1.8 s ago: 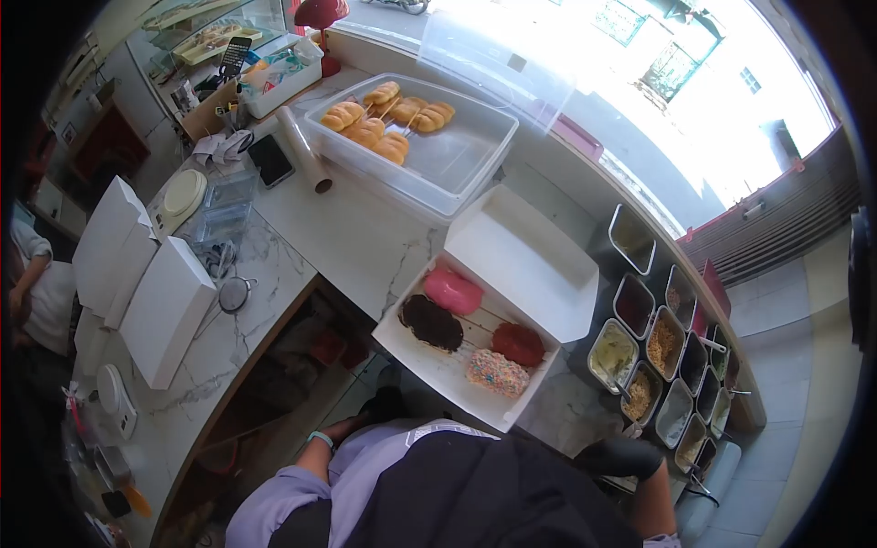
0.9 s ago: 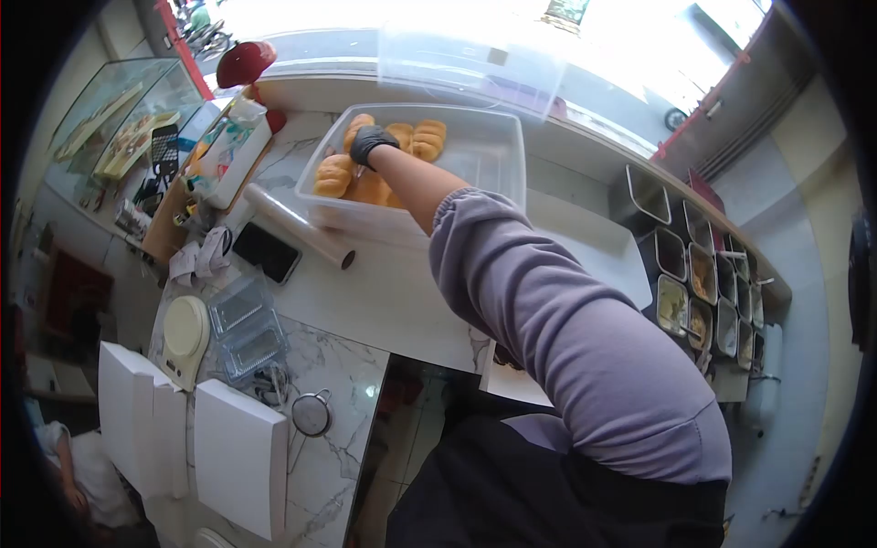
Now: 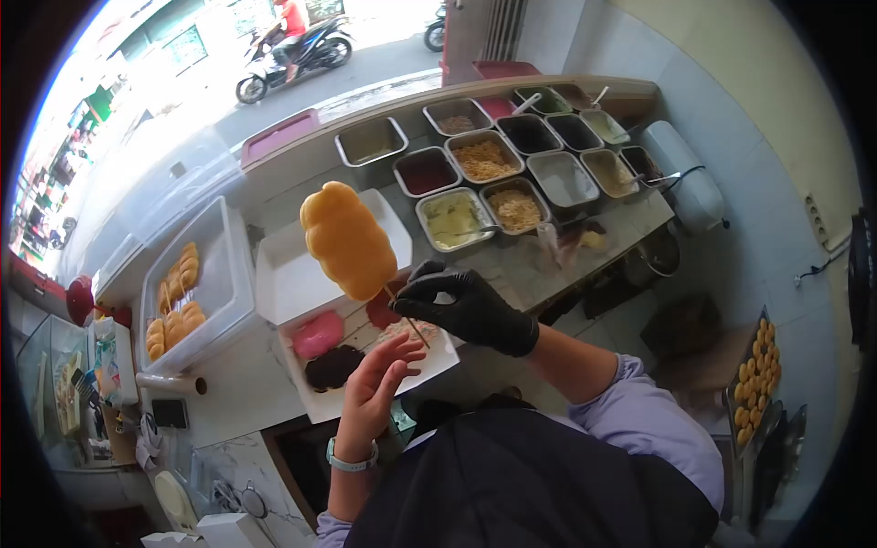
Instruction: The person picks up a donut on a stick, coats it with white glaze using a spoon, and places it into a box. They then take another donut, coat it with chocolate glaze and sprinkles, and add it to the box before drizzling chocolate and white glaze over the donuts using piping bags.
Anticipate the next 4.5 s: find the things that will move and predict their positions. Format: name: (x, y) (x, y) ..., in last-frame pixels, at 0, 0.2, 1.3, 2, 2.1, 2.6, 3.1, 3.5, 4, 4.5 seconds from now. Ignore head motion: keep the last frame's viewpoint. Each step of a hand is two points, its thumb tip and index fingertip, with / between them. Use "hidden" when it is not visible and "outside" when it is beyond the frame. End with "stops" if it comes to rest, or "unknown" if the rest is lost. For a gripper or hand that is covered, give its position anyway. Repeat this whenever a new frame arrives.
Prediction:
oblong donut on a stick: (348, 242) (478, 250) (613, 159) (603, 140) (604, 134) (603, 110) (611, 112) stops
metal spoon coated in white glaze: (619, 133) (619, 133) (619, 133) (627, 114) (626, 109) (626, 120) (626, 107) (619, 107) (615, 109) (611, 110)
left hand: (399, 365)/(406, 344) (537, 336)/(541, 332) (616, 193)/(621, 203) (626, 173)/(630, 181) (626, 167)/(629, 174) (606, 126)/(610, 135) (611, 124)/(613, 135) stops
right hand: (410, 311)/(401, 302) (532, 317)/(522, 305) (675, 134)/(671, 124) (643, 108)/(643, 109) (646, 108)/(647, 109) (651, 122)/(651, 125) (652, 112)/(652, 113) (643, 113)/(639, 117) (642, 112)/(638, 117) (638, 107)/(633, 109)

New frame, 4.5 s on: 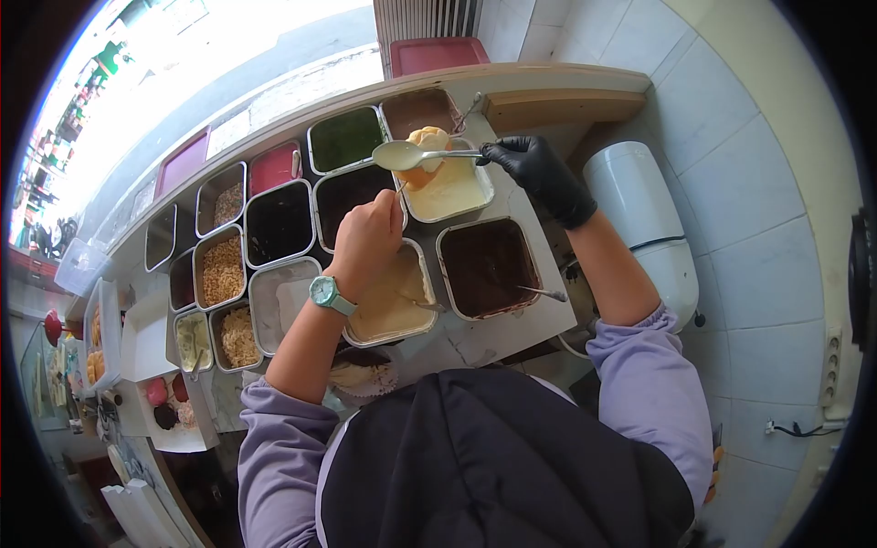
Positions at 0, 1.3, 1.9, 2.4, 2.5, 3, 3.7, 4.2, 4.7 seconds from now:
metal spoon coated in white glaze: (432, 155) (459, 137) (454, 141) (447, 144) (441, 159) (476, 132) (467, 151) (457, 157) (460, 156)
right hand: (486, 149)/(480, 150) (511, 142)/(503, 152) (508, 146)/(500, 150) (505, 155)/(499, 155) (497, 166)/(492, 164) (528, 145)/(523, 146) (527, 158)/(522, 160) (512, 164)/(507, 167) (519, 173)/(519, 168)

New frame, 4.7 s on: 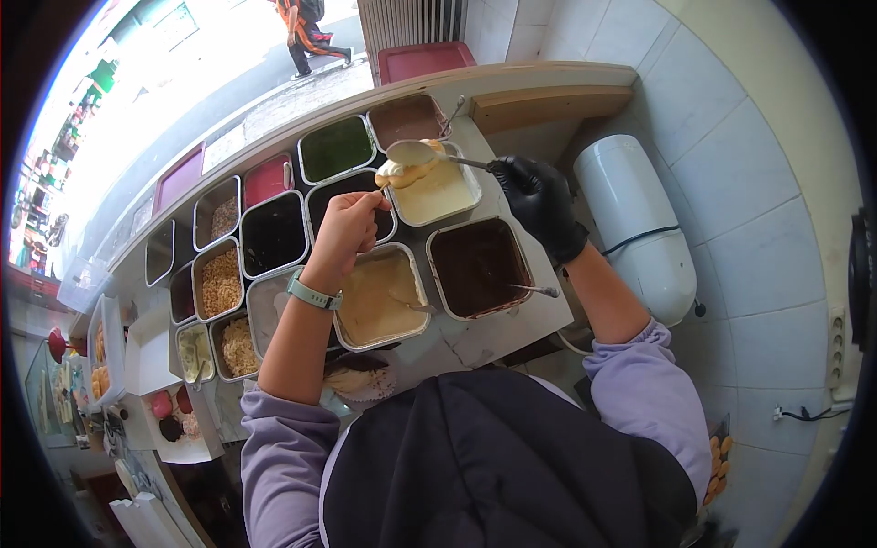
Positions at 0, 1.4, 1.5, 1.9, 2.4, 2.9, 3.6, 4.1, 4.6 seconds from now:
oblong donut on a stick: (408, 166) (414, 157) (407, 161) (404, 159) (402, 166) (390, 172) (406, 163) stops
metal spoon coated in white glaze: (443, 158) (441, 172) (459, 154) (469, 143) (460, 142) (464, 177) (462, 133) (441, 156) (437, 148)
left hand: (378, 196)/(385, 210) (377, 195)/(383, 210) (376, 195)/(382, 209) (372, 198)/(377, 216) (371, 209)/(373, 222) (362, 220)/(361, 227) (378, 221)/(376, 221) (380, 214)/(379, 220) (388, 207)/(385, 218)
right hand: (501, 170)/(501, 165) (503, 174)/(495, 184) (511, 165)/(503, 173) (517, 158)/(509, 168) (515, 145)/(506, 160) (499, 180)/(511, 186) (512, 145)/(503, 149) (499, 158)/(493, 169) (495, 153)/(493, 159)

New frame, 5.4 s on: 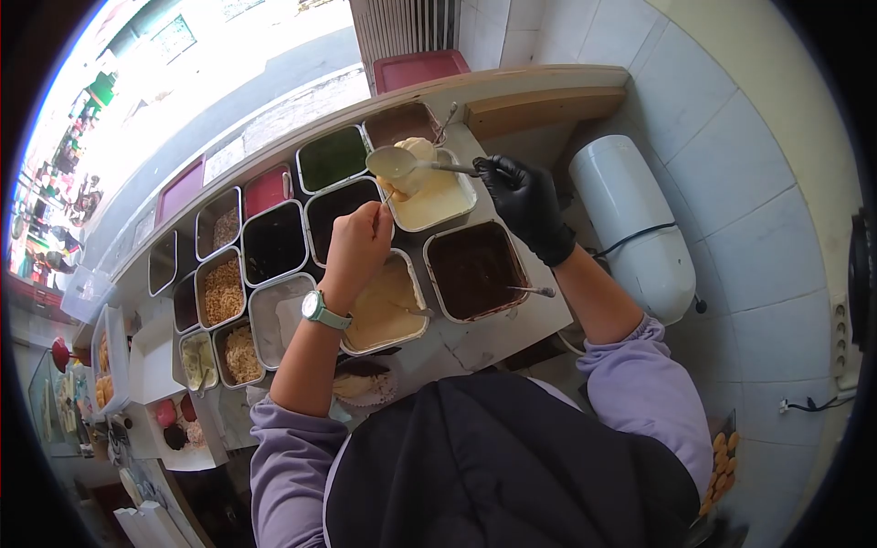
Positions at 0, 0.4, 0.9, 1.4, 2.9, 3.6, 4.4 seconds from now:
metal spoon coated in white glaze: (425, 164) (429, 175) (436, 171) (468, 141) (444, 169) (437, 172) (421, 162)
left hand: (387, 209)/(383, 225) (382, 205)/(384, 219) (374, 197)/(383, 213) (365, 201)/(375, 217) (367, 212)/(376, 225) (375, 217)/(383, 227) (385, 222)/(383, 230)
right hand: (483, 167)/(484, 167) (491, 167)/(490, 163) (495, 170)/(498, 167) (517, 151)/(511, 157) (497, 168)/(493, 174) (495, 167)/(492, 173) (477, 147)/(476, 156)

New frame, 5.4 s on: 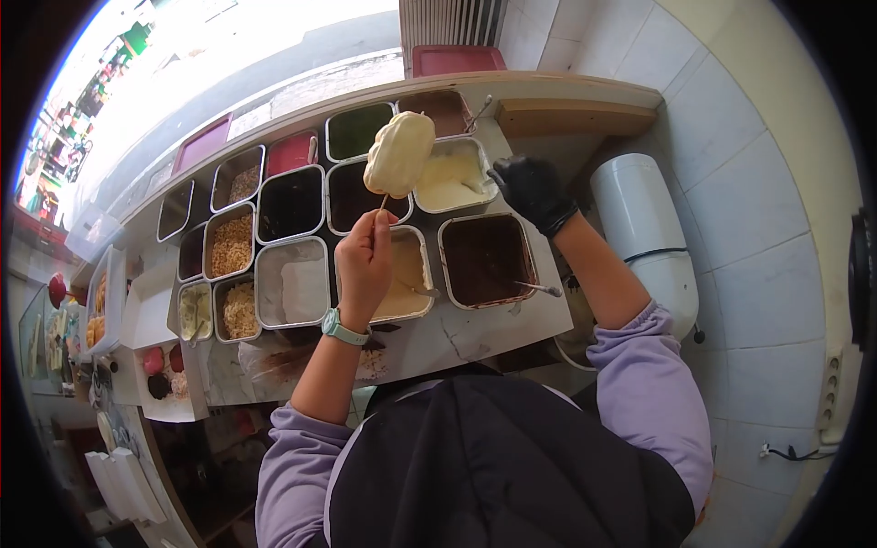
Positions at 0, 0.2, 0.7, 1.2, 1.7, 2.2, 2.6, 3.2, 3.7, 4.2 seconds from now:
oblong donut on a stick: (399, 155) (378, 174) (220, 292) (135, 397) (149, 394) (162, 406) (165, 408) (169, 403) (169, 403) (152, 411)
left hand: (382, 218)/(392, 223) (364, 239)/(379, 246) (232, 370)/(239, 363) (153, 436)/(154, 428) (160, 420)/(165, 422) stops
right hand: (495, 174)/(503, 172) (491, 176)/(498, 167) (232, 365)/(225, 353) (148, 426)/(149, 421) (156, 398)/(156, 395) (163, 408)/(163, 405) (166, 411)/(168, 407) (170, 403)/(173, 401) (171, 403)/(173, 401) (153, 418)/(149, 414)

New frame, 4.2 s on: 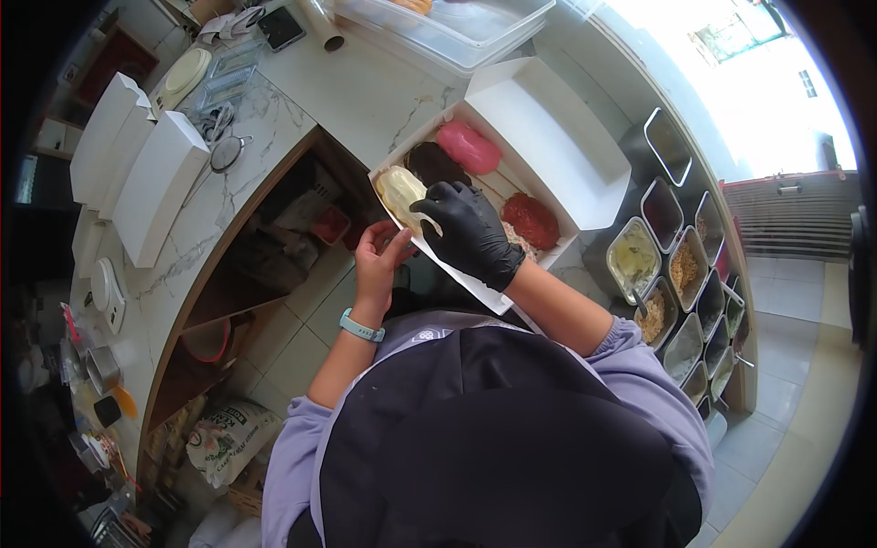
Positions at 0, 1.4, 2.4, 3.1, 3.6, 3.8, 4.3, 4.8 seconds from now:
left hand: (405, 232)/(396, 222) (404, 232)/(398, 227) (421, 244)/(394, 222) (453, 279)/(439, 256) (488, 292)/(463, 282) (479, 291)/(451, 284) (413, 358)/(407, 355) (393, 385)/(389, 391)
right hand: (428, 229)/(420, 210) (407, 206)/(394, 198) (516, 238)/(480, 200) (719, 398)/(724, 388) (707, 413)/(711, 406) (673, 480)/(676, 469) (560, 393)/(548, 385) (555, 385)/(545, 383)

